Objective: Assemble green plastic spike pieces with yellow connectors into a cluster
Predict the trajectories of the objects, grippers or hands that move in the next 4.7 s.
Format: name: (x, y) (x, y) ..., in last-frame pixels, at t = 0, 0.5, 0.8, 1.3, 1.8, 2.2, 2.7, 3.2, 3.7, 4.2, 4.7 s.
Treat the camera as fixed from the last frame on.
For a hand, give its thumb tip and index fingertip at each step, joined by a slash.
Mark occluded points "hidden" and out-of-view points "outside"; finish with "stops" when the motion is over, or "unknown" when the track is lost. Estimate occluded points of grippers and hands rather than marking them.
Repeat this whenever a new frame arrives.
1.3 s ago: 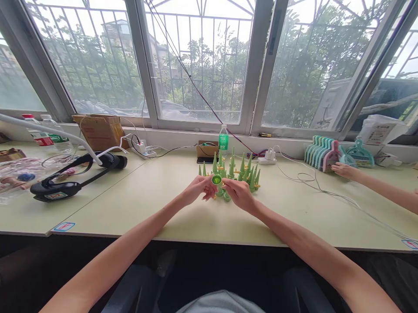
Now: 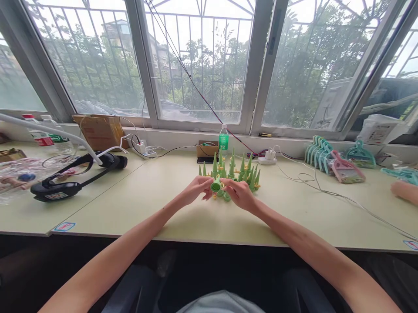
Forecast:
left hand: (214, 180)/(215, 193) (215, 181)/(214, 194) (215, 181)/(214, 195) (214, 182)/(216, 193) (214, 182)/(223, 184) (216, 185)/(224, 179) (217, 190)/(224, 179) (219, 190)/(223, 188) (218, 188)/(218, 195) (216, 186)/(219, 191) (222, 192)/(216, 189)
right hand: (226, 187)/(219, 183) (226, 187)/(220, 184) (226, 187)/(220, 184) (226, 189)/(220, 185) (225, 189)/(223, 189) (225, 188)/(226, 192) (226, 184)/(231, 194) (227, 181)/(233, 193) (226, 181)/(232, 193) (225, 185)/(229, 195) (228, 182)/(231, 193)

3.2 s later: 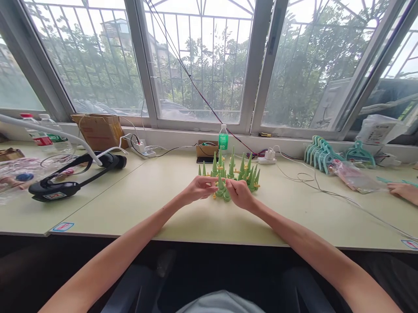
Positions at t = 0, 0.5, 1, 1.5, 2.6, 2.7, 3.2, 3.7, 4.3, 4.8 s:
left hand: (218, 190)/(222, 188) (218, 188)/(218, 195) (215, 185)/(218, 191) (221, 191)/(216, 189) (224, 199)/(215, 197) (223, 199)/(214, 198) (222, 192)/(220, 189) (217, 180)/(220, 185) (219, 186)/(220, 182) (220, 190)/(220, 179)

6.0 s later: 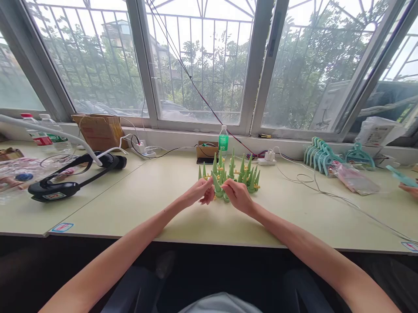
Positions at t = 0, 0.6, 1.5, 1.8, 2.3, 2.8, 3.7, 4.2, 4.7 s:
left hand: (215, 177)/(211, 202) (217, 183)/(214, 195) (221, 194)/(216, 189) (220, 186)/(216, 186) (215, 175)/(213, 201) (216, 179)/(215, 196) (217, 188)/(217, 195) (221, 191)/(213, 196) (221, 194)/(217, 196)
right hand: (224, 186)/(227, 193) (224, 187)/(227, 191) (225, 182)/(230, 195) (225, 181)/(226, 192) (225, 184)/(225, 189) (222, 190)/(219, 190) (223, 190)/(224, 196) (223, 187)/(231, 195) (224, 184)/(233, 195)

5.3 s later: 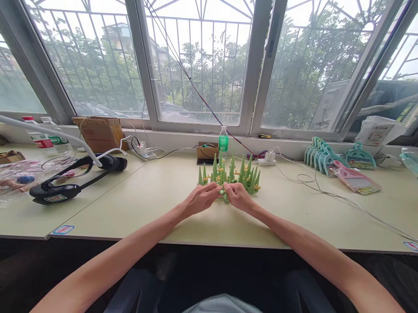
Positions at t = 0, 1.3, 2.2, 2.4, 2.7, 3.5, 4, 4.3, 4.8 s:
green plastic cone spike: (221, 191) (220, 192) (219, 190) (218, 190) (218, 190) (218, 190) (218, 190) (218, 190) (213, 187)
left hand: (220, 194)/(222, 192) (221, 189)/(218, 198) (221, 187)/(222, 192) (221, 187)/(222, 193) (221, 187)/(220, 193) (220, 185)/(219, 197) (220, 185)/(219, 197) (220, 185)/(218, 197) (216, 179)/(213, 188)
right hand: (223, 183)/(232, 200) (222, 189)/(232, 197) (217, 196)/(224, 201) (217, 196)/(225, 202) (216, 196)/(223, 200) (216, 195)/(221, 198) (217, 195)/(220, 199) (217, 195)/(220, 199) (214, 197)/(218, 194)

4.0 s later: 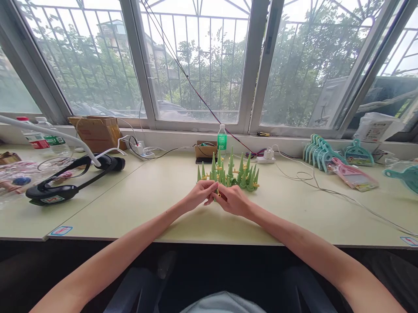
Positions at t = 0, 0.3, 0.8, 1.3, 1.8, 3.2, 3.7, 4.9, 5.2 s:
green plastic cone spike: (216, 189) (216, 189) (212, 186) (207, 186) (207, 187) (212, 190) (212, 190) (212, 188) (211, 186)
small yellow connector: (219, 193) (219, 193) (217, 189) (216, 194) hidden (216, 183) stops
left hand: (219, 184)/(217, 195) (218, 184)/(217, 195) (214, 177)/(211, 187) (212, 179)/(201, 185) (211, 180)/(200, 187) (215, 183)/(205, 192) (216, 182)/(211, 190) (217, 188)/(207, 193) (215, 179)/(211, 186)
right hand: (215, 194)/(219, 198) (215, 194)/(219, 198) (212, 196)/(217, 193) (216, 198)/(215, 195) (217, 196)/(216, 200) (218, 187)/(218, 189) (217, 188)/(217, 188) (220, 185)/(219, 186) (221, 183)/(220, 185)

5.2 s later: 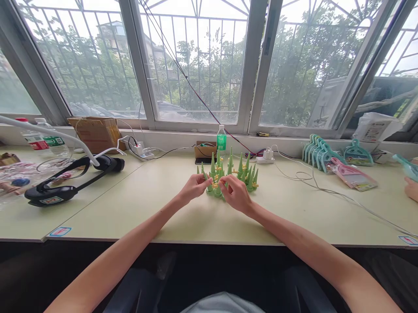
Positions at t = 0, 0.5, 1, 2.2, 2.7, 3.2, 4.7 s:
right hand: (221, 183)/(220, 186) (222, 184)/(220, 186) (216, 188)/(215, 189) (217, 186)/(227, 197) (216, 188)/(218, 191) (215, 189)/(215, 188) (216, 190)/(216, 188)

